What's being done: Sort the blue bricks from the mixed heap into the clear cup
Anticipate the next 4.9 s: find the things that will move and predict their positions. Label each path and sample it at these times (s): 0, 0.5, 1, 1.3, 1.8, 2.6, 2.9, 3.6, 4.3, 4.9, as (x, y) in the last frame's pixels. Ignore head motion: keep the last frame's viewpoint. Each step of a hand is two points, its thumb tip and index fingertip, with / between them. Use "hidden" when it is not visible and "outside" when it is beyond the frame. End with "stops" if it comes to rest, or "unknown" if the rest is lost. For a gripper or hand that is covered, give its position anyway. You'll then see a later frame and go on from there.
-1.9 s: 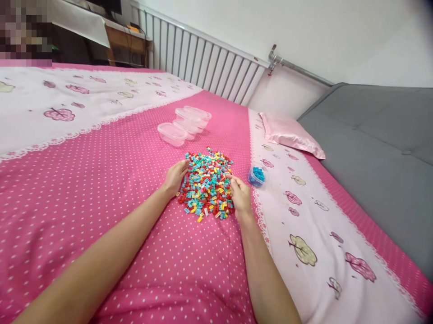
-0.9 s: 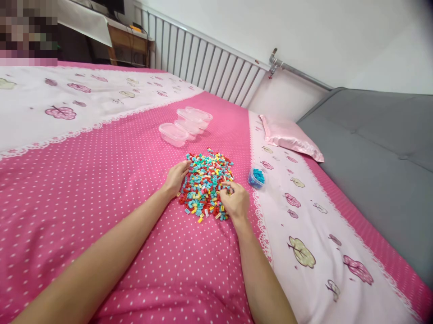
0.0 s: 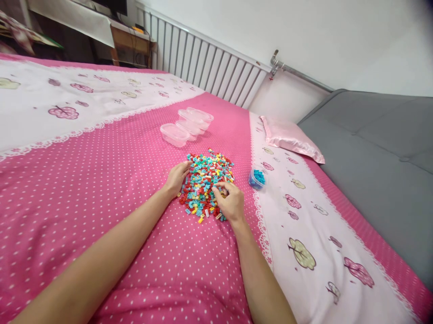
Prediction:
small bunch of blue bricks: (225, 192) (232, 188) hidden hidden hidden (220, 194) (219, 195) (217, 196) (220, 194) (239, 190)
left hand: (188, 163)/(193, 163) (188, 162)/(193, 163) (193, 164)/(196, 163) (205, 185)/(208, 180) (205, 188)/(204, 184) (201, 193)/(209, 187) (201, 194)/(208, 187) (200, 192)/(204, 187) (202, 191)/(207, 186) (226, 199)/(224, 177)
right hand: (214, 188)/(215, 187) (236, 180)/(234, 179) (219, 185)/(213, 177) (214, 189)/(212, 186) (213, 190)/(212, 182) (210, 191)/(209, 185) (210, 191)/(209, 188) (210, 193)/(208, 192) (210, 192)/(210, 188) (244, 186)/(243, 182)

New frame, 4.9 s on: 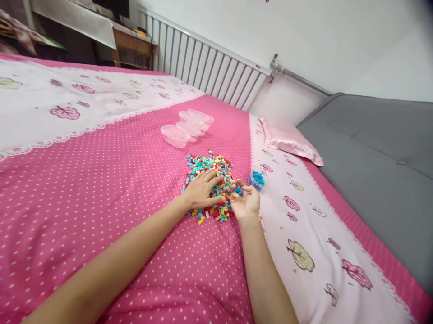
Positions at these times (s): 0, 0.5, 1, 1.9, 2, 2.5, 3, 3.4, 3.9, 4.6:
small bunch of blue bricks: (239, 191) (241, 194) (235, 193) (226, 192) (226, 192) (247, 192) (254, 197) (250, 199) hidden hidden
left hand: (225, 200)/(224, 178) (212, 194)/(208, 201) (192, 175)/(191, 179) (191, 177)/(191, 179) (191, 177)/(191, 179) (191, 176)/(191, 179) (191, 176)/(190, 179) (190, 176)/(190, 179) (190, 176)/(190, 178) (207, 178)/(205, 174)
right hand: (243, 187)/(242, 184) (242, 183)/(242, 183) (229, 183)/(226, 180) (222, 189)/(220, 187) (221, 190)/(220, 188) (249, 184)/(249, 186) (256, 185)/(254, 184) (247, 185)/(246, 186) (239, 189)/(239, 189) unknown

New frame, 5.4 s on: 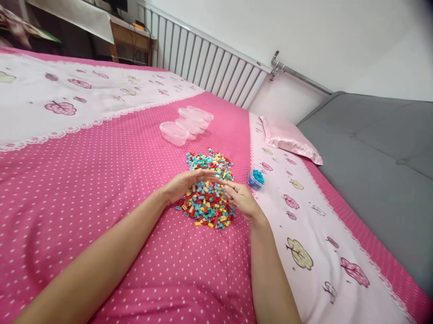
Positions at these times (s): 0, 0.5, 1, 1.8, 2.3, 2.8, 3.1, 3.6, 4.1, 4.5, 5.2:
left hand: (205, 170)/(218, 176) (182, 156)/(190, 165) (190, 169)/(191, 171) stops
right hand: (223, 187)/(216, 183) (233, 187)/(229, 184) (221, 187)/(214, 181) (219, 190)/(214, 185) (222, 188)/(219, 185) (219, 190)/(214, 183) (218, 189)/(213, 186) (217, 187)/(216, 188) (227, 181)/(227, 183) (227, 182)/(229, 183) (233, 183)/(233, 186)

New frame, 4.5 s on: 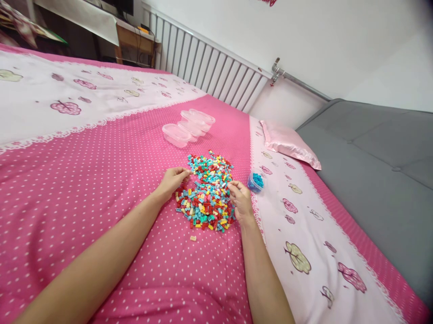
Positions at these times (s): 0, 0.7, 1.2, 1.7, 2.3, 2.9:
small bunch of blue bricks: hidden (235, 193) (232, 196) (222, 195) (224, 195) hidden
right hand: (228, 184)/(230, 185) (234, 186)/(234, 189) (228, 182)/(223, 180) (212, 189)/(209, 185) (214, 193)/(212, 190) (231, 183)/(232, 185)

